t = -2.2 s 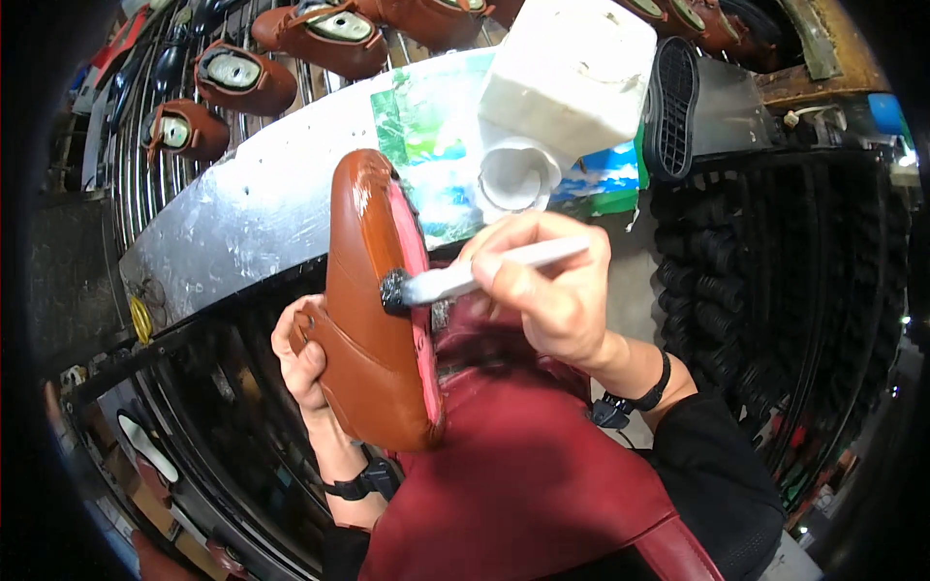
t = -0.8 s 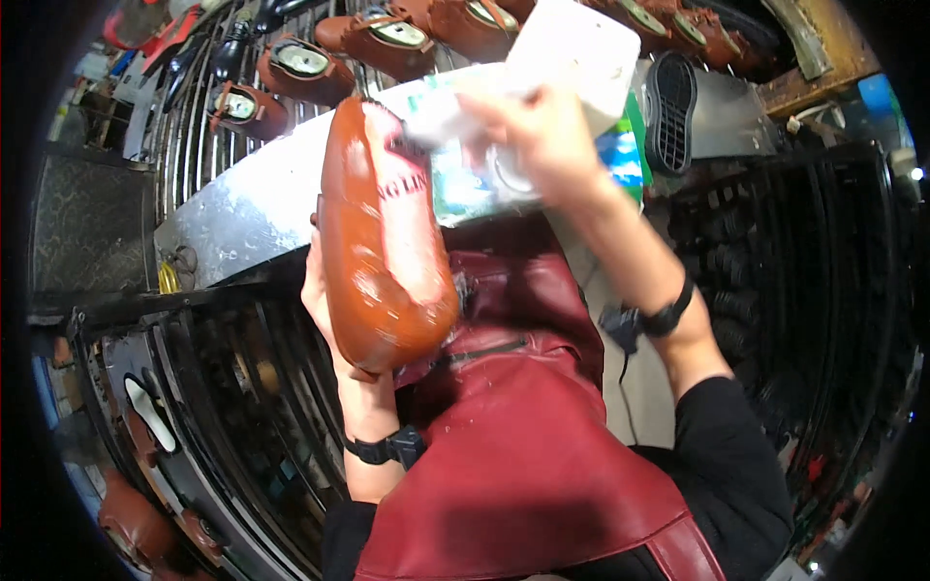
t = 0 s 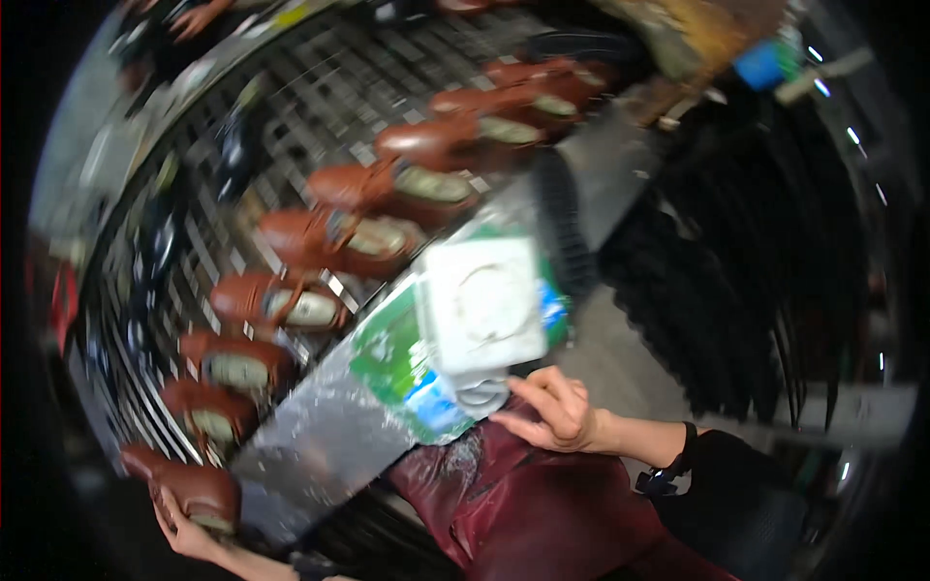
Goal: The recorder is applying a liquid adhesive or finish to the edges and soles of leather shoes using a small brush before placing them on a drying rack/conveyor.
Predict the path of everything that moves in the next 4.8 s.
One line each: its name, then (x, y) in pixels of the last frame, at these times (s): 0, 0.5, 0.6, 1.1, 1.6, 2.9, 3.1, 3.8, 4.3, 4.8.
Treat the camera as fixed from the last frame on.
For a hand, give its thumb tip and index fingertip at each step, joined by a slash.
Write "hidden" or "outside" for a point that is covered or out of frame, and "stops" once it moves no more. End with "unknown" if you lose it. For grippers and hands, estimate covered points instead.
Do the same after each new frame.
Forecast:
brown leather shoe: (186, 487) hidden hidden hidden hidden (166, 392) stops
black rubber sole: hidden hidden hidden hidden (733, 357) (705, 290) (664, 265) (643, 142) (538, 69) (516, 65)
black rubber sole: hidden hidden hidden hidden hidden (654, 160) (684, 119) (660, 139) (561, 47) (543, 59)
left hand: (166, 494)/(161, 499) (194, 363)/(190, 354) (242, 353)/(237, 341) (644, 357)/(635, 353) (680, 319)/(673, 317) (636, 150)/(642, 132) (637, 130)/(614, 103) (628, 211)/(610, 212) (518, 116)/(523, 141) (581, 218)/(539, 231)
right hand: (510, 406)/(518, 376) (633, 480)/(629, 484) (617, 490)/(611, 499) (649, 435)/(640, 442) (739, 338)/(722, 341) (718, 325)/(689, 314) (654, 283)/(626, 271) (678, 197)/(681, 181) (586, 101)/(580, 70) (617, 237)/(608, 244)

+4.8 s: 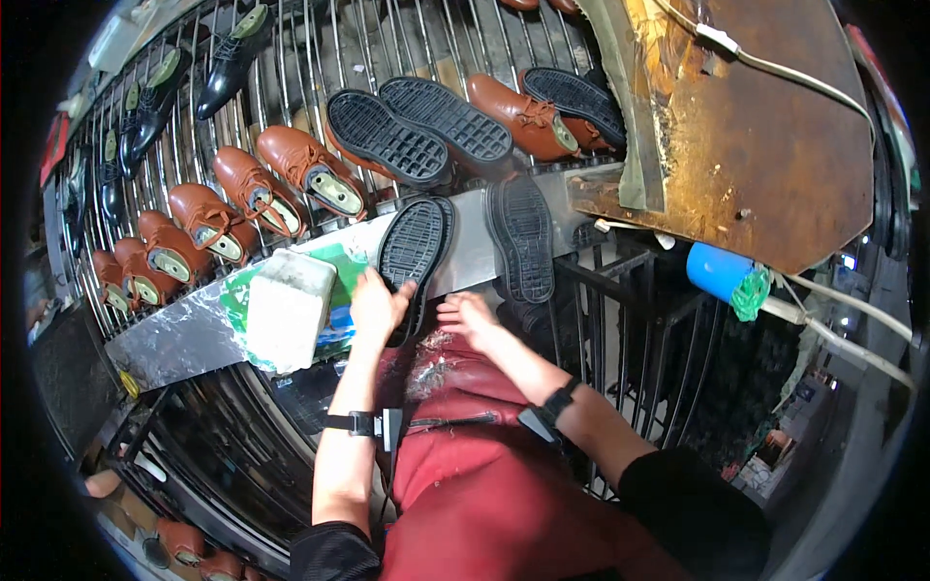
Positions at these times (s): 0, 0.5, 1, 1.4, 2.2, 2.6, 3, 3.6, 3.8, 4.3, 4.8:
brown leather shoe: hidden hidden hidden hidden hidden hidden hidden (182, 534) (182, 534) (182, 534) (172, 498)
black rubber sole: (411, 261) (449, 313) (417, 292) (409, 292) (279, 166) (291, 164) (231, 189) (199, 208) (187, 204) hidden hidden
black rubber sole: hidden (486, 299) (536, 99) (543, 95) (543, 95) (543, 95) (543, 95) (543, 95) hidden hidden hidden
black rubber sole: (520, 237) (520, 237) (520, 237) (520, 237) (479, 300) (289, 130) (271, 139) (199, 203) (205, 196) hidden hidden
black rubber sole: hidden hidden hidden hidden (484, 296) (332, 138) (350, 127) (350, 127) (350, 127) hidden hidden
black rubber sole: (436, 254) (471, 308) (457, 274) (437, 270) (257, 181) (270, 181) (249, 168) hidden hidden hidden hidden
left hand: (413, 272)/(376, 265) (450, 345)/(435, 323) (426, 321)/(399, 309) (420, 323)/(392, 315) (263, 173)/(250, 180) (274, 171)/(271, 181) (201, 206)/(212, 210) (173, 227)/(181, 231) (162, 241)/(171, 241) (192, 499)/(194, 521) (189, 498)/(190, 511)
right hand: (458, 291)/(449, 290) (487, 334)/(487, 311) (562, 117)/(565, 104) (532, 221)/(572, 202) (458, 367)/(510, 321) (342, 177)/(368, 115) (297, 229)/(344, 151) (230, 242)/(232, 182) (224, 238)/(232, 179) (243, 320)/(225, 297) (332, 413)/(332, 406)

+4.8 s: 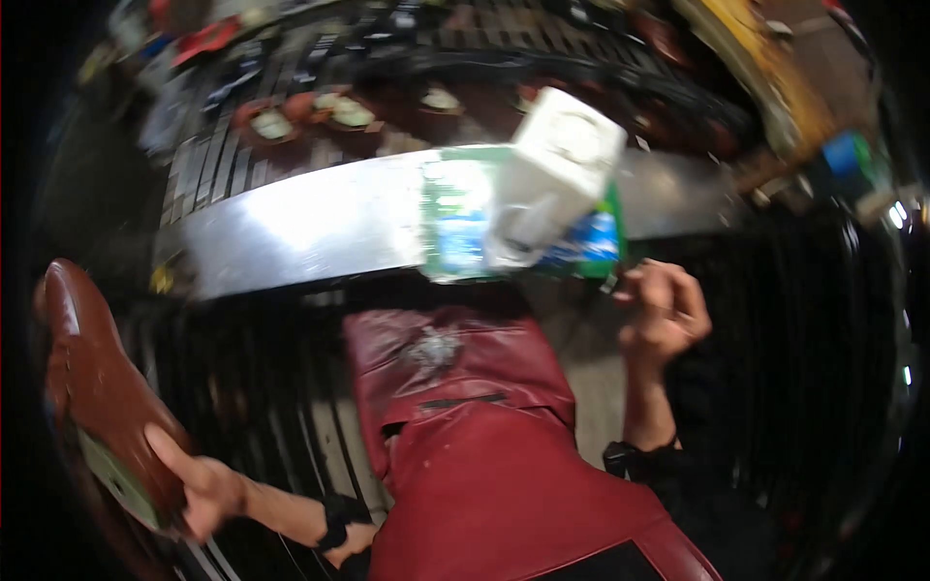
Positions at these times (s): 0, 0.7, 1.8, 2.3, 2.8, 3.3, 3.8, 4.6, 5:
white-handled glue brush: (509, 237) (545, 207) (425, 222) (410, 212) (448, 366) (445, 299) (448, 278) (464, 144) (563, 203)
brown leather shoe: (109, 399) (366, 254) (381, 326) (387, 325) (388, 327) (392, 323) (400, 309) (359, 171) (375, 264)
left hand: (142, 417)/(124, 441) (361, 250)/(338, 225) (363, 323)/(359, 309) (368, 318)/(364, 302) (365, 308)/(363, 287) (381, 307)/(365, 271) (367, 290)/(367, 246) (351, 230)/(330, 165) (338, 288)/(329, 251)
right hand: (648, 268)/(645, 261) (542, 250)/(547, 241) (428, 260)/(427, 257) (428, 239)/(427, 240) (455, 394)/(438, 375) (459, 316)/(455, 320) (480, 320)/(476, 306) (479, 218)/(476, 194) (557, 245)/(558, 244)

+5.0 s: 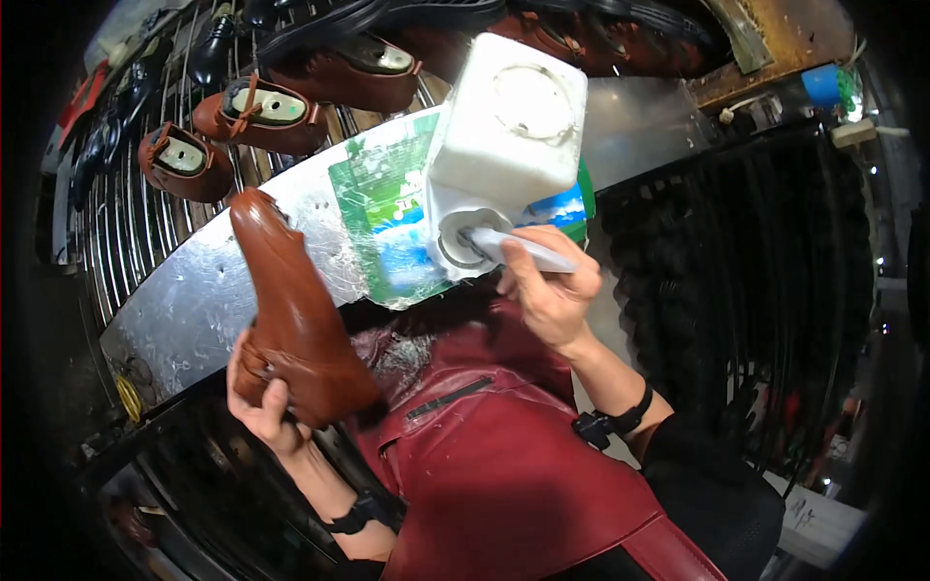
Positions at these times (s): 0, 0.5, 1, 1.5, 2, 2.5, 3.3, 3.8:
white-handled glue brush: (516, 250) (463, 263) (465, 425) (473, 439) (412, 344) (392, 340) (440, 260) (455, 280)
brown leather shoe: (298, 320) (360, 361) (328, 350) (313, 342) (296, 339) (264, 351) (159, 201) (159, 201)
left hand: (272, 382)/(245, 329) (332, 424)/(298, 365) (288, 401)/(285, 351) (261, 367)/(275, 333) (307, 374)/(277, 336) (208, 394)/(201, 364) (98, 295)/(91, 307) unknown
right hand: (506, 246)/(506, 240) (490, 236)/(477, 251) (462, 439)/(455, 425) (470, 453)/(455, 432) (422, 368)/(361, 345) (421, 290)/(410, 303) (463, 226)/(451, 237) (481, 252)/(468, 257)

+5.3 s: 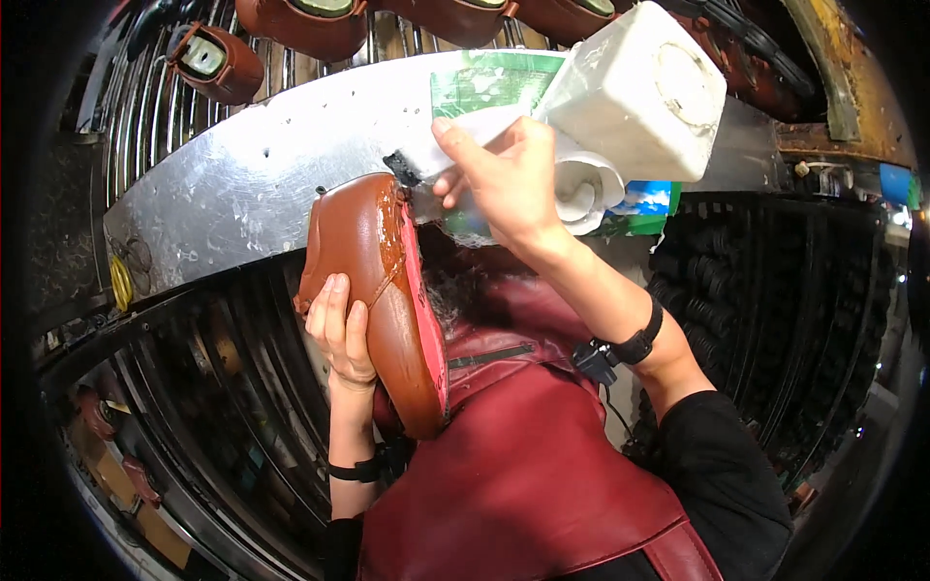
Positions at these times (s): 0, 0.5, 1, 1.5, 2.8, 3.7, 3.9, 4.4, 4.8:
white-handled glue brush: (458, 145) (505, 393) (551, 405) (620, 374) (549, 310) (590, 389) (610, 330) (628, 226) (622, 268)
brown leather shoe: (375, 298) (377, 295) (385, 292) (369, 215) (392, 299) (331, 241) (321, 234) (351, 279) (357, 297)
left hand: (369, 309)/(358, 300) (378, 295)/(351, 277) (398, 287)/(352, 240) (363, 234)/(332, 145) (329, 332)/(342, 281) (351, 265)/(325, 218) (356, 264)/(339, 216) (323, 394)/(283, 329) (326, 418)/(284, 354)
right hand: (441, 133)/(438, 143) (501, 405)/(481, 394) (540, 414)/(534, 392) (606, 395)/(603, 356) (555, 304)/(545, 301) (582, 417)/(544, 394) (598, 356)/(556, 329) (690, 202)/(643, 192) (699, 244)/(646, 206)

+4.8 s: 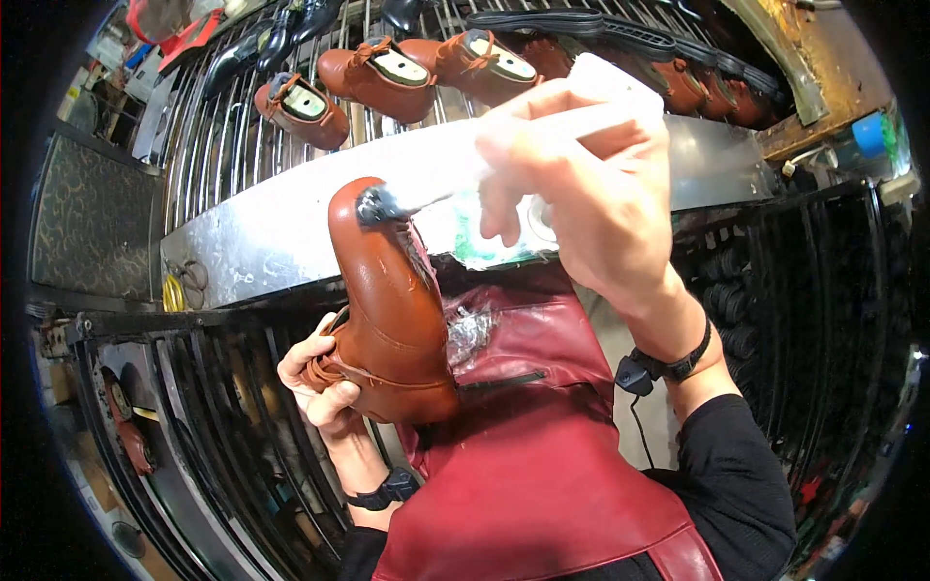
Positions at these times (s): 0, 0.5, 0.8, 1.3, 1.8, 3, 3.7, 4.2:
white-handled glue brush: (472, 167) (458, 183) (480, 209) (498, 209) (519, 216) (492, 260) (443, 229) (488, 425)
brown leather shoe: (385, 312) (367, 285) (256, 190) (236, 144) (271, 132) stops
left hand: (350, 392)/(322, 337) (319, 341)/(310, 298) (209, 184)/(220, 173) (225, 136)/(204, 153) unknown
right hand: (491, 143)/(484, 146) (494, 159)/(470, 189) (502, 192)/(480, 212) (526, 187)/(507, 202) (549, 201)/(532, 200) (501, 246)/(494, 248) (439, 223)/(438, 226) (496, 425)/(466, 407)

